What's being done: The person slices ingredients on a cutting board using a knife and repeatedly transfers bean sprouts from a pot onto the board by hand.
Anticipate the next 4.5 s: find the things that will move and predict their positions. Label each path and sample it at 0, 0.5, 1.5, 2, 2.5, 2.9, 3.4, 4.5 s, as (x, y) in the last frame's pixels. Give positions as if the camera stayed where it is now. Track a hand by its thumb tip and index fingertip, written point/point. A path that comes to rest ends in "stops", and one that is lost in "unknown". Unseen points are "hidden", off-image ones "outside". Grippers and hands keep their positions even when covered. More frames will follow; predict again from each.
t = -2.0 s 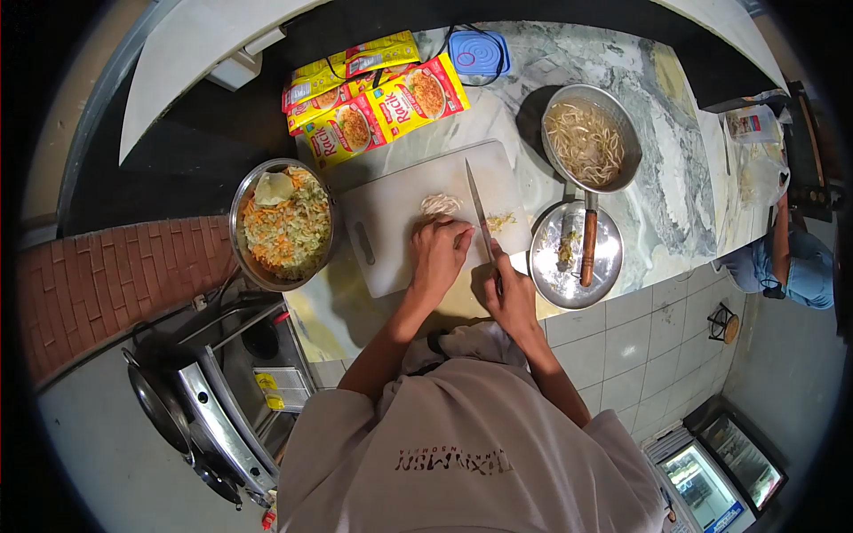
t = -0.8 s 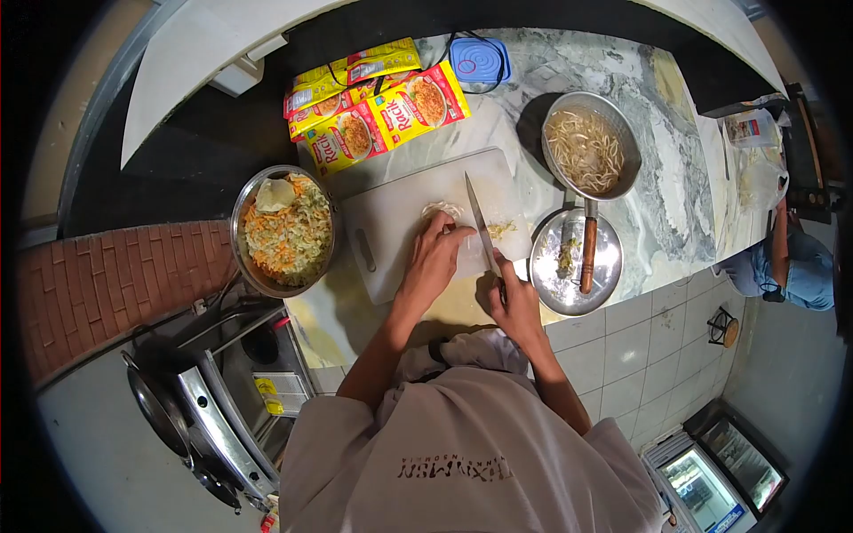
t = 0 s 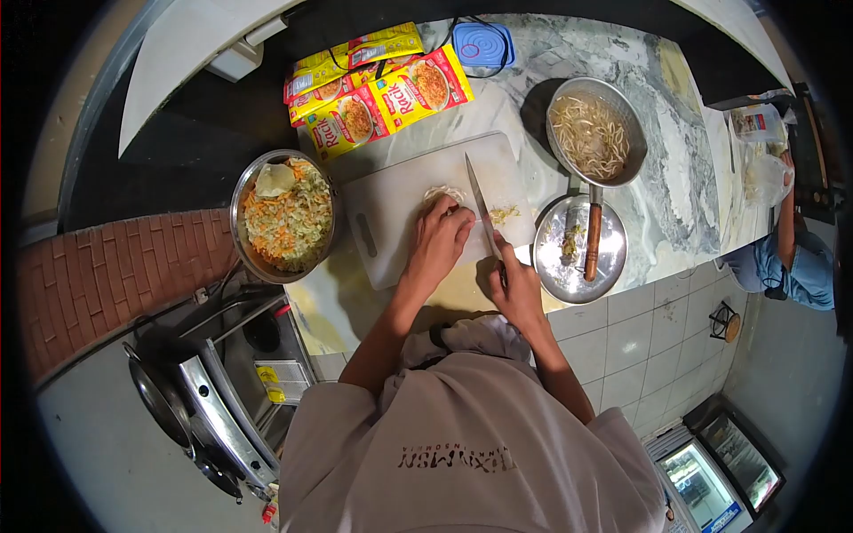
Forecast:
kitchen knife: (485, 219) (481, 219) (515, 211) (588, 217) (615, 222) (616, 220) (616, 218) (485, 221)
bean sprout: hidden hidden hidden hidden hidden hidden (607, 107) (463, 223)
left hand: (469, 225)/(469, 219) (467, 223)/(467, 219) (435, 198)/(432, 193) (534, 151)/(540, 137) (592, 154)/(598, 145) (598, 155)/(596, 153) (602, 107)/(599, 101) (467, 223)/(467, 218)
right hand: (497, 270)/(497, 231) (491, 275)/(491, 233) (520, 258)/(527, 221) (583, 245)/(600, 215) (605, 243)/(623, 218) (606, 242)/(626, 218) (605, 244)/(627, 215) (493, 274)/(495, 241)

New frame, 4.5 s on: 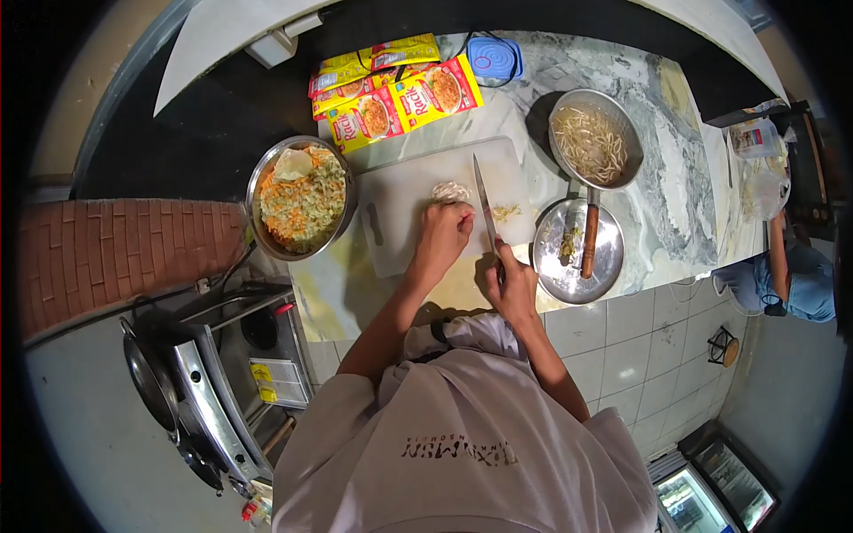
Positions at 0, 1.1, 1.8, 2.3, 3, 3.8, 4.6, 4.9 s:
kitchen knife: (488, 217) (487, 228) (492, 225) (485, 225) (502, 223) (517, 215) (520, 205) (542, 202)
bean sprout: (468, 217) (465, 218) (472, 216) (472, 217) (453, 201) (437, 205) hidden hidden
left hand: (471, 217)/(472, 212) (472, 214)/(470, 206) (470, 219)/(470, 213) (472, 219)/(471, 215) (450, 209)/(451, 201) (440, 215)/(434, 203) (445, 212)/(443, 203) (454, 208)/(449, 192)
right hand: (493, 269)/(496, 236) (496, 278)/(495, 245) (498, 273)/(500, 242) (493, 273)/(493, 242) (507, 272)/(511, 242) (518, 262)/(525, 234) (523, 251)/(530, 224) (541, 248)/(549, 222)

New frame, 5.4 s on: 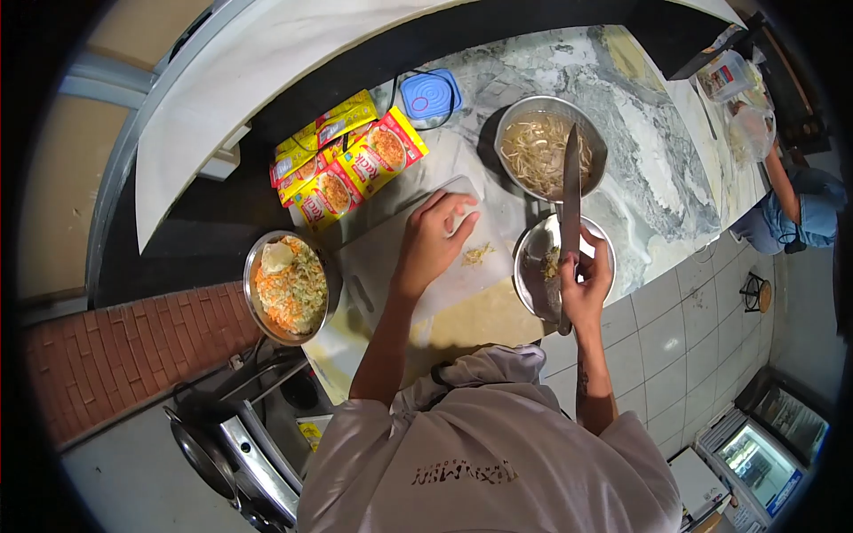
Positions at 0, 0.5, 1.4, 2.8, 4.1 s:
kitchen knife: (570, 227) (586, 219) (583, 222) (462, 271) (463, 271)
bean sprout: hidden hidden (555, 149) (449, 265) (444, 266)
left hand: (473, 217)/(470, 202) (553, 183)/(559, 171) (549, 151)/(551, 146) (446, 272)/(445, 266) (442, 270)/(442, 264)
right hand: (566, 256)/(575, 231) (579, 245)/(594, 225) (575, 246)/(591, 226) (486, 311)/(475, 278) (485, 314)/(476, 280)

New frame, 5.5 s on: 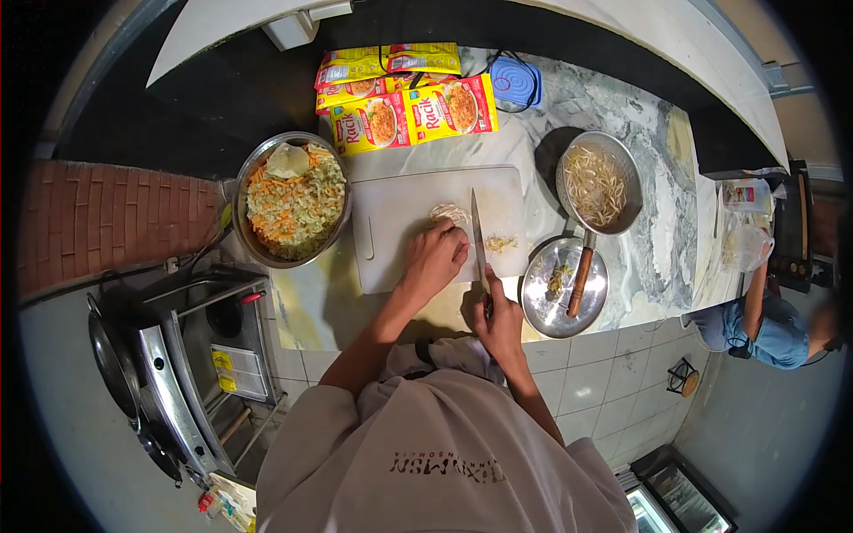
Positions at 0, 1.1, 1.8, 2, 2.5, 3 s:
kitchen knife: (480, 253) (494, 258) (509, 244) (538, 250) (600, 256) (599, 252)
bean sprout: (468, 244) (450, 226) hidden hidden hidden hidden
left hand: (463, 247)/(461, 244) (447, 233)/(447, 224) (458, 225)/(459, 218) (494, 214)/(496, 207) (587, 181)/(594, 172) (583, 185)/(586, 185)
right hand: (483, 300)/(490, 264) (495, 303)/(502, 269) (509, 288)/(520, 254) (533, 281)/(550, 249) (593, 273)/(612, 251) (589, 275)/(609, 250)

